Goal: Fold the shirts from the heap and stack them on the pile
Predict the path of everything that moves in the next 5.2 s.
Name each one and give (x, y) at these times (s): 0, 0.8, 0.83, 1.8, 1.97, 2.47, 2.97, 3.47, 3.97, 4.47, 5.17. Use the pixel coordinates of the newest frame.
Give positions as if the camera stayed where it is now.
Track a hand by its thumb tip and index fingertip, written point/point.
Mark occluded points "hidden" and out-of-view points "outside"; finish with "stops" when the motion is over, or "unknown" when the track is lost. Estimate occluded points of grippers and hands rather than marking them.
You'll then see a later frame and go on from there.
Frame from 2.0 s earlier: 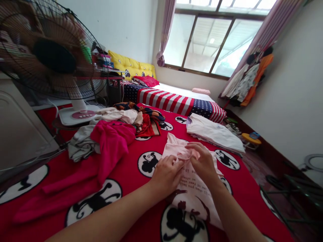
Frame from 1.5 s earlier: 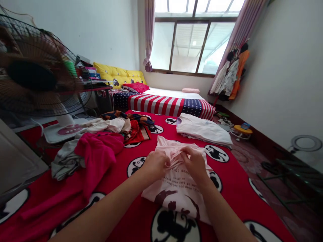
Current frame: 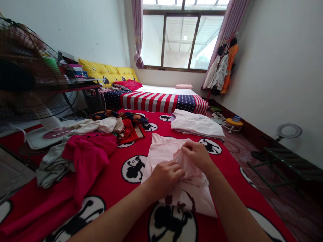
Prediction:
pale pink printed T-shirt: (182, 178) (172, 174) (171, 174) (180, 172) (179, 172) (179, 171) (179, 171) (180, 174) stops
left hand: (182, 175)/(181, 179) (157, 152)/(162, 143) (156, 152)/(161, 143) (189, 193)/(194, 176) (188, 194)/(194, 176) (189, 195)/(194, 172) (188, 191)/(190, 169) (192, 155)/(192, 150) (190, 154)/(191, 153) (189, 153)/(188, 149) (181, 149)/(184, 148)
right hand: (183, 148)/(183, 152) (171, 155)/(167, 149) (170, 159)/(164, 151) (200, 165)/(200, 164) (197, 156)/(198, 158) (207, 140)/(207, 140) (195, 149)/(203, 159) (191, 153)/(193, 153) (192, 156)/(192, 159) (193, 150)/(189, 148) (191, 151)/(187, 150)

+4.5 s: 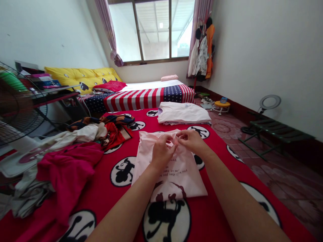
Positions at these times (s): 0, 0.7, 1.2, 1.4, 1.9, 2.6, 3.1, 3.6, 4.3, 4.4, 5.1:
left hand: (176, 143)/(174, 140) (167, 142)/(170, 140) (169, 139)/(169, 135) (171, 139)/(171, 137) (177, 139)/(176, 126) (159, 138)/(161, 135) (151, 139)/(144, 146) (144, 136)/(141, 134) (176, 148)/(177, 141) (177, 152)/(177, 142) (181, 158)/(178, 142)
right hand: (179, 139)/(175, 139) (177, 141)/(173, 141) (185, 139)/(186, 144) (185, 147)/(189, 150) (176, 143)/(171, 137) (184, 138)/(184, 132) (184, 139)/(186, 130) (183, 139)/(181, 132) (188, 155)/(192, 157) (187, 155)/(191, 157) (191, 145)/(192, 146)

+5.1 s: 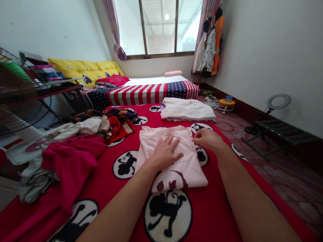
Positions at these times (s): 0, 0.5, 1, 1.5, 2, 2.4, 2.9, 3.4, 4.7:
left hand: (183, 154)/(181, 139) (183, 155)/(180, 140) (183, 155)/(184, 144) (182, 151)/(183, 142) (174, 140)/(176, 140) (175, 140)/(173, 145) (175, 141)/(176, 143) (175, 140)/(175, 142) unknown
right hand: (194, 141)/(195, 143) (186, 136)/(187, 137) (184, 134)/(182, 133) (187, 125)/(183, 133) (177, 130)/(173, 138) (176, 130)/(173, 131) (175, 135)/(173, 135) (180, 130)/(181, 137) (184, 135)/(182, 128)

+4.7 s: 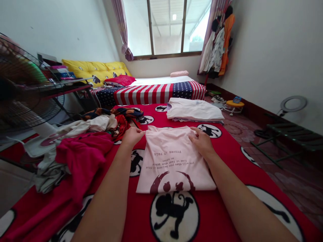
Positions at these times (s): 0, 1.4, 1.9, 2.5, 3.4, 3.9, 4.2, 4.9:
pale pink printed T-shirt: (173, 158) (176, 158) (179, 156) (176, 155) (174, 156) (175, 155) (172, 167) (172, 164)
right hand: (190, 136)/(189, 128) (176, 143)/(177, 134) (200, 133)/(203, 128) (196, 132)/(194, 130) (199, 155)/(197, 150) (215, 180)/(212, 183) (214, 204)/(212, 205) (196, 139)/(194, 137)

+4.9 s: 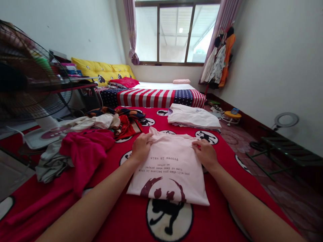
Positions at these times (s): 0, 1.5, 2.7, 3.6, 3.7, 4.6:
pale pink printed T-shirt: (170, 165) (169, 160) (183, 155) stops
left hand: (151, 140)/(153, 134) (143, 135)/(146, 134) (131, 129)/(139, 131) (174, 155)/(178, 143) (176, 160)/(174, 145) (178, 162)/(175, 147)
right hand: (195, 144)/(192, 142) (164, 188)/(155, 178) (216, 146)/(215, 145) (178, 160)/(172, 159) (184, 157)/(185, 145) (187, 141)/(191, 134)

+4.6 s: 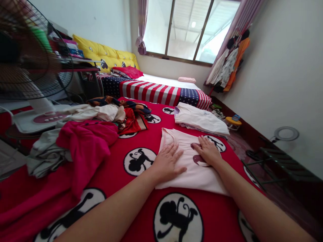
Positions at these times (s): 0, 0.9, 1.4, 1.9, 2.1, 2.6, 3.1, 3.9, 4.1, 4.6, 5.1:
pale pink printed T-shirt: (189, 160) (195, 160) (216, 118) (197, 116) stops
magenta long-sleeved shirt: (85, 148) (85, 148) (85, 148) (85, 148) (85, 148) (85, 148) (85, 148) (85, 148) (80, 156) (91, 163) (178, 161)
left hand: (187, 168)/(184, 151) (171, 145)/(173, 140) (164, 144)/(168, 139) (167, 147)/(169, 141) (167, 147)/(170, 142) (166, 147)/(169, 144) (167, 147)/(169, 146) (162, 153)/(166, 143) (117, 135)/(115, 123) (122, 131)/(119, 129) (184, 149)/(182, 136)
right hand: (194, 145)/(199, 138) (220, 147)/(218, 142) (224, 80)/(226, 79) (219, 109)/(224, 111) (213, 120)/(218, 117) (172, 155)/(175, 149) (173, 155)/(174, 151) (171, 157)/(170, 154) (171, 158)/(168, 155) (167, 161)/(166, 157) unknown

